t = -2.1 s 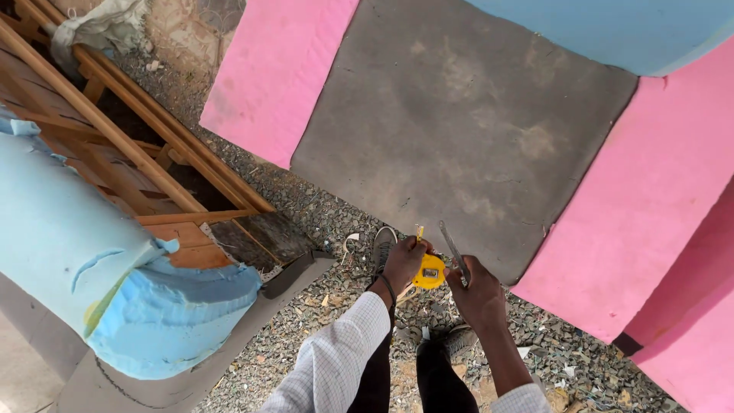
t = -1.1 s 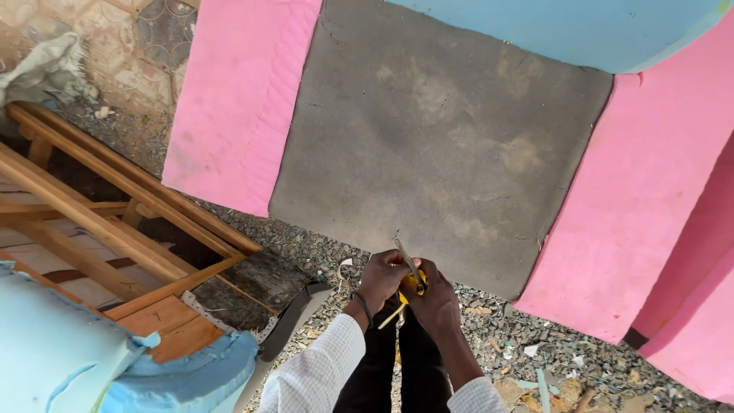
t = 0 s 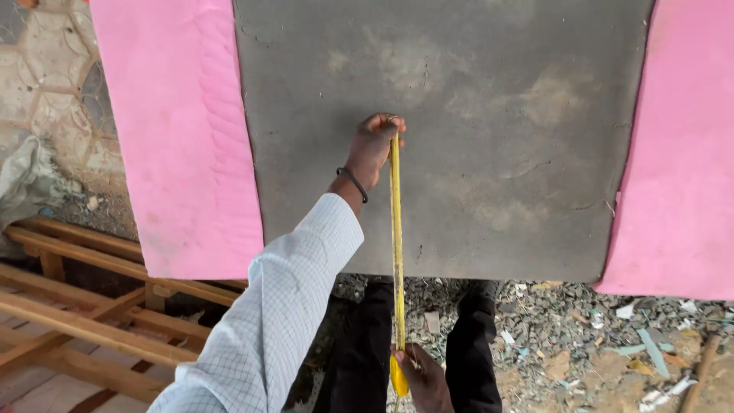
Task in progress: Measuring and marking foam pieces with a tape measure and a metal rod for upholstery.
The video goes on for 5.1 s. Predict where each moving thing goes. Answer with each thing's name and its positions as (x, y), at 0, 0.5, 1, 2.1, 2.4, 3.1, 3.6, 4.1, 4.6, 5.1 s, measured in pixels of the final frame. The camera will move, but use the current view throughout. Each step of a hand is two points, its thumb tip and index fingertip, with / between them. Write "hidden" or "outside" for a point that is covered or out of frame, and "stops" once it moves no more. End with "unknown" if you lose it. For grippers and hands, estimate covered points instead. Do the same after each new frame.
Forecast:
yellow tape measure: (398, 374) (412, 273) (406, 241) (406, 237) (406, 238) (406, 232) (406, 231) (406, 231) (404, 322) (407, 299)
thin flat metal blade: hidden (424, 254) (418, 224) (422, 219) (421, 221) (424, 215) (426, 214) (426, 213) (419, 312) (420, 283)
left hand: (400, 119)/(402, 126) (433, 89)/(414, 66) (417, 108)/(411, 67) (420, 143)/(413, 85) (421, 145)/(413, 88) (422, 147)/(418, 85) (423, 160)/(417, 87) (417, 160)/(417, 89) (419, 159)/(417, 87) (418, 168)/(418, 100)
right hand: (400, 351)/(394, 360) (413, 249)/(407, 262) (406, 214)/(401, 224) (408, 210)/(404, 222) (407, 213)/(404, 224) (405, 205)/(402, 216) (404, 204)/(402, 215) (405, 200)/(404, 212) (407, 305)/(399, 307) (411, 281)/(403, 286)

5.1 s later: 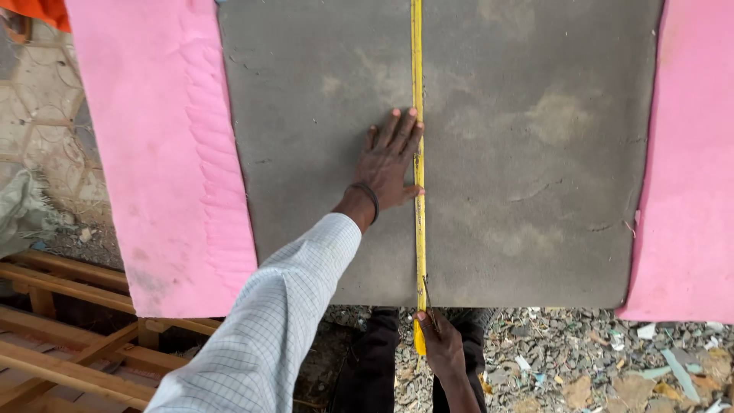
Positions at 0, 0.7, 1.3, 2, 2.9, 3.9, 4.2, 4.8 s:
thin flat metal blade: (431, 315) (430, 304) (437, 310) (442, 316) hidden (465, 139) (461, 73) (454, 65)
left hand: (424, 193)/(420, 124) (428, 209)/(425, 137) (423, 226)/(422, 138) (426, 228)/(423, 137) (426, 227)/(423, 136) (429, 225)/(430, 141) stops
right hand: (421, 314)/(413, 319) (421, 307)/(412, 314) (419, 308)/(417, 316) (425, 313)/(421, 320) (440, 298)/(445, 304) (456, 127)/(462, 91) (454, 59)/(462, 39) (447, 48)/(451, 36)

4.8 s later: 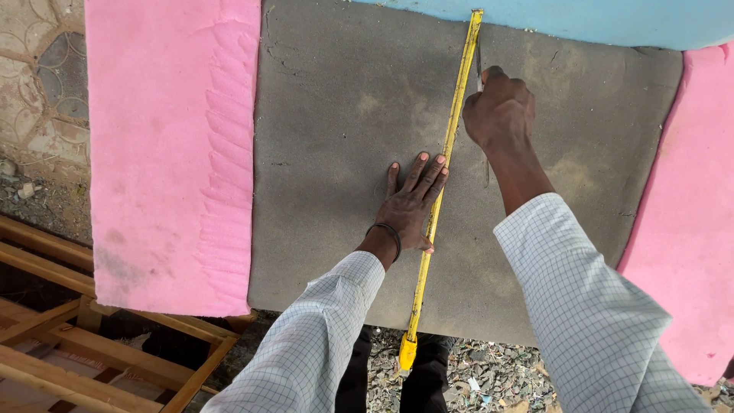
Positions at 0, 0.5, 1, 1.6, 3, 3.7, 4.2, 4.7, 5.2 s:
yellow tape measure: (407, 352) (407, 352) (407, 352) (407, 352) (418, 358) (515, 362) (541, 338) (565, 301) (629, 301)
thin flat metal blade: (483, 109) (454, 260) (439, 316) (417, 392) (412, 366) (519, 368) (563, 345) (590, 298) (666, 310)
left hand: (428, 254)/(447, 171) (428, 252)/(444, 172) (419, 254)/(441, 170) (421, 252)/(443, 165) (436, 223)/(428, 184) (376, 215)/(378, 224) (345, 197)/(343, 215) (320, 190)/(314, 211) (341, 201)/(340, 206)
right hand: (482, 92)/(486, 81) (453, 272)/(451, 251) (434, 329)/(433, 303) (419, 406)/(417, 386) (409, 366)/(425, 341) (512, 367)/(506, 342) (547, 342)/(528, 297) (571, 300)/(544, 261) (644, 307)/(603, 285)

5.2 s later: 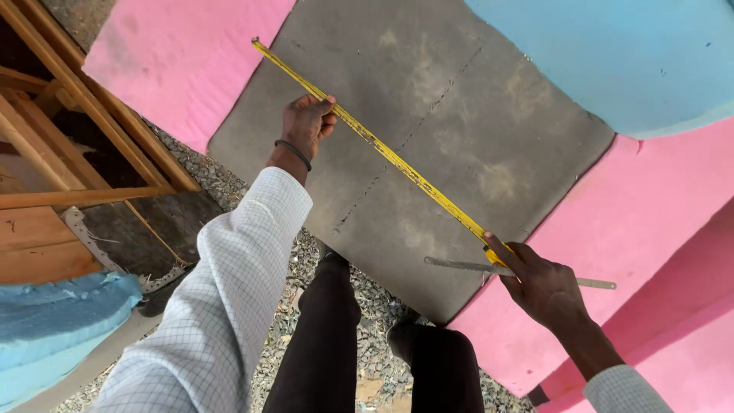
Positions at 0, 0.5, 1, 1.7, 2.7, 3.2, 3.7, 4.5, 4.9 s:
yellow tape measure: (495, 255) (499, 205) (492, 189) (483, 190) (493, 187) (491, 190) (490, 190) (494, 192) (486, 195)
thin flat metal blade: (516, 273) (520, 219) (509, 206) (500, 206) (510, 205) (509, 209) (506, 210) (510, 212) (502, 215)
left hand: (333, 98)/(330, 103) (343, 75)/(338, 84) (350, 89)/(314, 64) (334, 76)/(312, 67) (336, 75)/(310, 58) (336, 83)/(309, 56) (329, 72)/(298, 50) (333, 76)/(303, 60) (340, 80)/(304, 60)
right hand: (504, 270)/(485, 239) (512, 227)/(491, 191) (501, 209)/(480, 180) (487, 212)/(472, 183) (497, 209)/(482, 181) (495, 213)/(479, 185) (494, 213)/(479, 185) (500, 216)/(483, 189) (492, 218)/(478, 190)

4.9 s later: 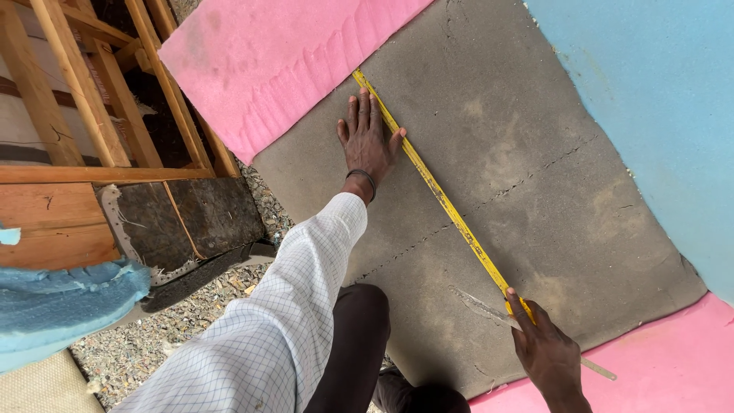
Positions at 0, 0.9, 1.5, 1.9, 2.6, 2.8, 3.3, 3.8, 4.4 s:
yellow tape measure: (520, 307) (521, 298) (557, 339) outside outside outside outside outside (578, 404)
thin flat metal blade: (531, 332) (527, 319) (556, 357) outside outside outside outside outside outside
left hand: (404, 128)/(373, 96) (450, 190)/(410, 149) (458, 206)/(417, 156) (461, 200)/(413, 153) (452, 196)/(413, 143) (455, 196)/(413, 143) (463, 203)/(413, 149) (458, 195)/(412, 146) (474, 221)/(445, 194)
right hand: (519, 327)/(513, 294) (513, 310)/(507, 285) (546, 356)/(536, 321) outside outside outside/(581, 410) outside/(574, 402) outside/(577, 400) outside/(567, 380)

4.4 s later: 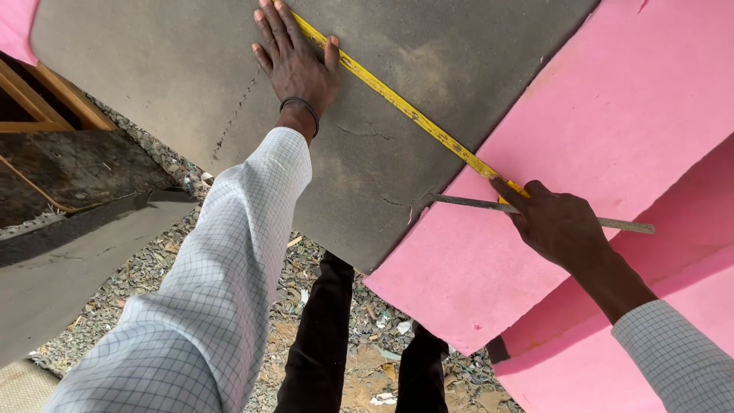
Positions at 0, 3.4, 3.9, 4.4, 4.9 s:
yellow tape measure: (513, 193) (459, 193) (467, 185) (465, 194) (453, 173)
thin flat metal blade: (541, 212) hidden hidden (504, 217) (504, 206)
left hand: (333, 33)/(276, 3) outside outside outside outside

